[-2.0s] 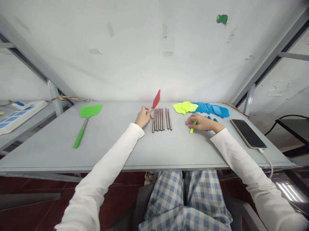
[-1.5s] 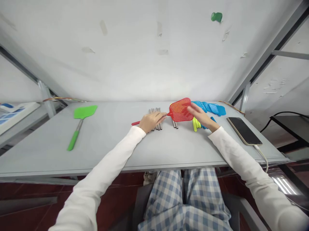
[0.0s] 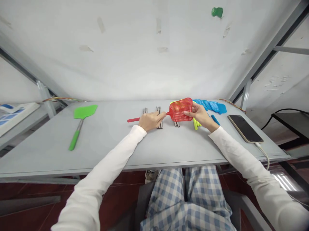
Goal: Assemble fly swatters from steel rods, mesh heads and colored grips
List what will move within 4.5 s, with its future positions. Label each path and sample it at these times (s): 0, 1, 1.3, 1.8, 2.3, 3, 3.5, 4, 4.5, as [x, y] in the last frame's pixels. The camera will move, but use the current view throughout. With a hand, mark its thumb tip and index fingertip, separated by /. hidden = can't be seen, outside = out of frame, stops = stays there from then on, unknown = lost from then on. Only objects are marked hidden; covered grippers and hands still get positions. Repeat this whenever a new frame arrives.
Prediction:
red mesh swatter head: [182, 110] [191, 111] [177, 98] [183, 93] [183, 97] [183, 108] stops
red grip: [134, 120] hidden hidden hidden hidden [183, 125] [173, 129] hidden [139, 132]
steel rod: [154, 116] [176, 141] [166, 139] [150, 138] [160, 126] [187, 103] [181, 111] [187, 107] [171, 117]
left hand: [164, 116]/[162, 118] [192, 116]/[183, 127] [178, 112]/[171, 124] [159, 123]/[151, 136] [165, 110]/[161, 119] [179, 118]/[180, 122] [174, 120]/[172, 124] [179, 122]/[173, 127] [147, 120]/[147, 114]
right hand: [184, 112]/[181, 103] [190, 85]/[183, 97] [176, 79]/[174, 88] [183, 80]/[187, 88] unknown

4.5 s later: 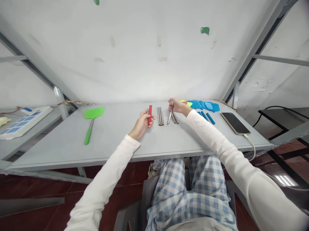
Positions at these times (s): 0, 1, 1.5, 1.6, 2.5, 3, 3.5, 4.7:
red grip: [150, 114] [184, 114] [187, 112] [188, 117] stops
green mesh swatter head: [94, 113] [94, 113] [94, 113] [94, 113] [94, 113] [94, 113] [133, 91] [176, 95]
green grip: [88, 136] [88, 136] [88, 136] [88, 136] [88, 136] hidden hidden [168, 139]
steel rod: [92, 123] [92, 123] [92, 123] [92, 123] [92, 123] [107, 114] [122, 105] [172, 118]
bunch of steel rods: [160, 116] [162, 115] [159, 115] [155, 116] [145, 118] [142, 119] stops
left hand: [151, 116]/[150, 112] [175, 115]/[178, 113] [171, 119]/[169, 119] [166, 121]/[164, 120] [152, 119]/[153, 115] unknown
right hand: [170, 100]/[172, 101] [183, 107]/[182, 105] [185, 114]/[185, 111] [185, 114]/[185, 112] [186, 112]/[186, 110] [186, 110]/[186, 109] [179, 109]/[177, 109] [176, 97]/[176, 97]

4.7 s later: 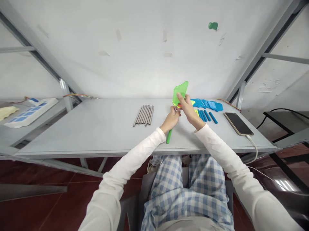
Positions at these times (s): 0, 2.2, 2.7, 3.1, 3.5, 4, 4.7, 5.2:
green mesh swatter head: [180, 92] [194, 100] [192, 102] stops
green grip: [169, 136] [169, 157] [174, 139] [179, 130] [181, 128] [169, 116] [170, 111] [161, 120]
steel rod: [175, 114] [166, 127] [169, 112] [172, 107] [175, 104] [180, 101] [178, 103] [185, 101]
left hand: [179, 109]/[178, 110] [165, 102]/[164, 111] [166, 99]/[163, 99] [171, 94]/[164, 90] [176, 90]/[164, 83] [174, 117]/[170, 120] [171, 114]/[168, 114] [165, 114]/[162, 120]
right hand: [179, 93]/[179, 94] [195, 99]/[197, 97] [181, 94]/[179, 100] [173, 92]/[174, 96] [166, 88]/[169, 90] [192, 80]/[188, 87] [183, 93]/[181, 100] [196, 85]/[195, 92]

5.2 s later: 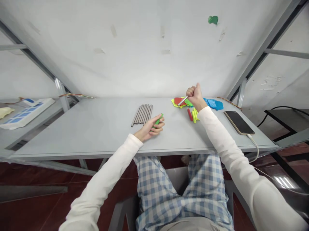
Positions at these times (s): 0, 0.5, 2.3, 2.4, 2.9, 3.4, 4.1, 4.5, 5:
green grip: [158, 120] [149, 111] [187, 103] stops
steel rod: [184, 99] [160, 114] [139, 116] [140, 116] [147, 108] [147, 108] [151, 106] [146, 107] [176, 109]
bunch of steel rods: [142, 114] [142, 114] [133, 113] [133, 113] [133, 111] stops
left hand: [163, 113]/[160, 120] [149, 110]/[149, 104] [141, 112]/[142, 107] [142, 111]/[142, 107] [167, 117]/[169, 113] [158, 112]/[161, 112] [149, 111]/[146, 109] [143, 110]/[140, 110] [169, 111]/[170, 112]
right hand: [196, 83]/[194, 90] [165, 107]/[166, 106] [176, 120]/[174, 119] [176, 120]/[174, 119] [175, 122]/[171, 123] [175, 123]/[172, 124] [184, 113]/[182, 113] [181, 116]/[179, 115] [185, 114]/[185, 106]

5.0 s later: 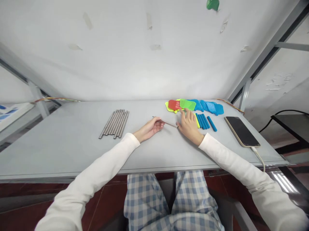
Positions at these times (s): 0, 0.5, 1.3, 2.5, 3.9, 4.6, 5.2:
green grip: [177, 117] [177, 117] [174, 113] [164, 120] [138, 123] [137, 123] [136, 125]
steel rod: [165, 123] [156, 115] [156, 115] [148, 113] [166, 115] stops
left hand: [161, 119]/[161, 120] [151, 115]/[151, 114] [151, 116]/[151, 114] [162, 113]/[166, 118] [161, 120]/[163, 117] stops
right hand: [179, 121]/[180, 112] [179, 122]/[177, 113] [183, 115]/[178, 113] [168, 123]/[166, 119] [183, 107]/[185, 107] [180, 109]/[182, 108] [178, 112]/[179, 111]

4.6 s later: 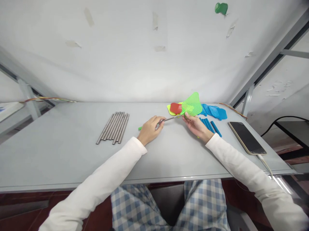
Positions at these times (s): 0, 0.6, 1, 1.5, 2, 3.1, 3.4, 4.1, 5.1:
red grip: [194, 130] [194, 130] [194, 130] [194, 130] [194, 130] [194, 130] [190, 129] [179, 135] [179, 128]
green mesh swatter head: [192, 105] [193, 108] [186, 106] [189, 117] [187, 117] [91, 111] stops
green grip: [141, 128] [139, 131] [135, 130] [133, 129] [132, 130] [61, 145] stops
steel rod: [170, 119] [168, 120] [164, 118] [167, 122] [165, 123] [77, 126] stops
steel rod: hidden hidden hidden hidden hidden hidden hidden [152, 127] [157, 118]
left hand: [163, 123]/[166, 120] [162, 123]/[166, 120] [160, 120]/[162, 120] [162, 124]/[164, 121] [161, 124]/[163, 122] [100, 125]/[100, 119] [135, 130]/[132, 128] [148, 131]/[148, 131] [155, 115]/[154, 116]
right hand: [185, 113]/[186, 112] [183, 117]/[184, 115] [193, 107]/[191, 105] [190, 112]/[191, 110] [188, 113]/[189, 111] [189, 120]/[190, 117] [186, 123]/[187, 122] [178, 130]/[178, 127] [180, 124]/[178, 124]

